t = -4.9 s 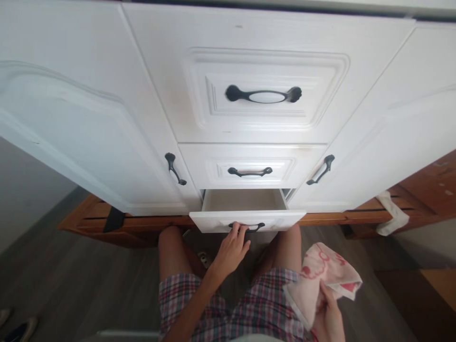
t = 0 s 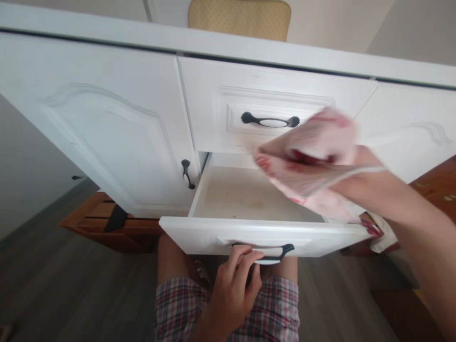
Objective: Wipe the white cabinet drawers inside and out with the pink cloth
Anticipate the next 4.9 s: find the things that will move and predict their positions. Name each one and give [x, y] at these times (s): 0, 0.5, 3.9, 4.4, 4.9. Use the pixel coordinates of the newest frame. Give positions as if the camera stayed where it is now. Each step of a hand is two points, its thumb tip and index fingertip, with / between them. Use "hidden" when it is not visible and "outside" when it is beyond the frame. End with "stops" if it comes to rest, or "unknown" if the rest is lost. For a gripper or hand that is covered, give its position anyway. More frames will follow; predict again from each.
pink cloth with red pattern: [313, 161] [224, 175] hidden [202, 219] [212, 216]
white drawer with black handle: [264, 235] [269, 244] [272, 246] [275, 246] [272, 249]
left hand: [252, 265]/[262, 256] [249, 281]/[262, 271] [248, 284]/[261, 269] [251, 285]/[263, 270] [250, 289]/[260, 269]
right hand: [329, 159]/[309, 163] [228, 168]/[221, 161] unknown

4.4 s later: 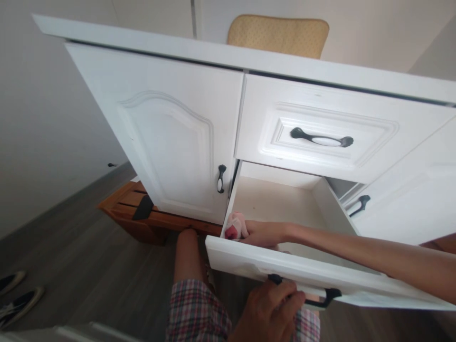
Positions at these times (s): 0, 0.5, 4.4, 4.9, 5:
pink cloth with red pattern: [237, 227] [240, 224] hidden [344, 288] [378, 263]
white drawer with black handle: [303, 269] [300, 272] [278, 196] [279, 191] [280, 191]
left hand: [286, 310]/[299, 295] [284, 314]/[296, 294] [279, 217]/[285, 204] [277, 210]/[285, 195] [268, 214]/[275, 201]
right hand: [233, 251]/[232, 249] [238, 214]/[238, 216] unknown

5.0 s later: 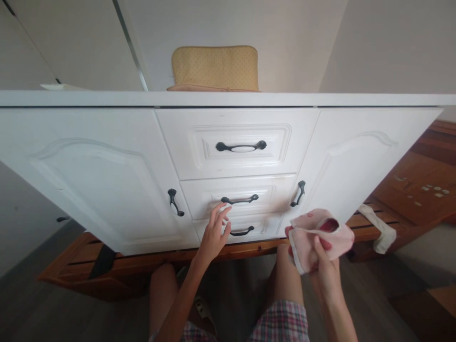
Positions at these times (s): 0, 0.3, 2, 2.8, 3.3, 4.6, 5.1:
pink cloth with red pattern: [317, 237] [272, 185] [207, 223] [271, 261] [315, 287] [348, 261] [270, 254]
white drawer with black handle: [241, 230] [241, 230] [241, 230] [241, 230] [241, 230] [238, 256] [236, 285]
left hand: [227, 223]/[231, 209] [200, 263]/[207, 254] [216, 277]/[223, 267] [235, 234]/[230, 215] [235, 233]/[230, 214] [237, 273]/[234, 249] [238, 297]/[239, 276]
right hand: [311, 236]/[310, 232] [246, 195]/[258, 179] [213, 235]/[203, 213] unknown

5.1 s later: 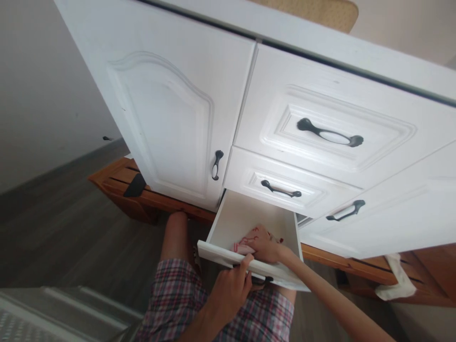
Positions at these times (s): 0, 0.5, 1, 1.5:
pink cloth with red pattern: [287, 251] [241, 227] [251, 205] [230, 248]
left hand: [246, 273]/[253, 256] [244, 278]/[253, 262] [243, 280]/[253, 263] [233, 296]/[251, 286]

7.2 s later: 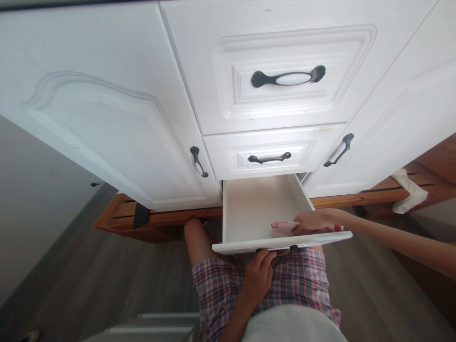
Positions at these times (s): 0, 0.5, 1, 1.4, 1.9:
pink cloth with red pattern: [286, 227] [210, 233] [301, 213] [399, 244] [347, 210]
white drawer with black handle: [274, 237] [272, 233] [267, 218] [262, 205] [261, 190]
right hand: [299, 237]/[306, 235] [218, 241]/[231, 242] [324, 207]/[306, 204] [391, 236]/[387, 231] [344, 204]/[348, 201]

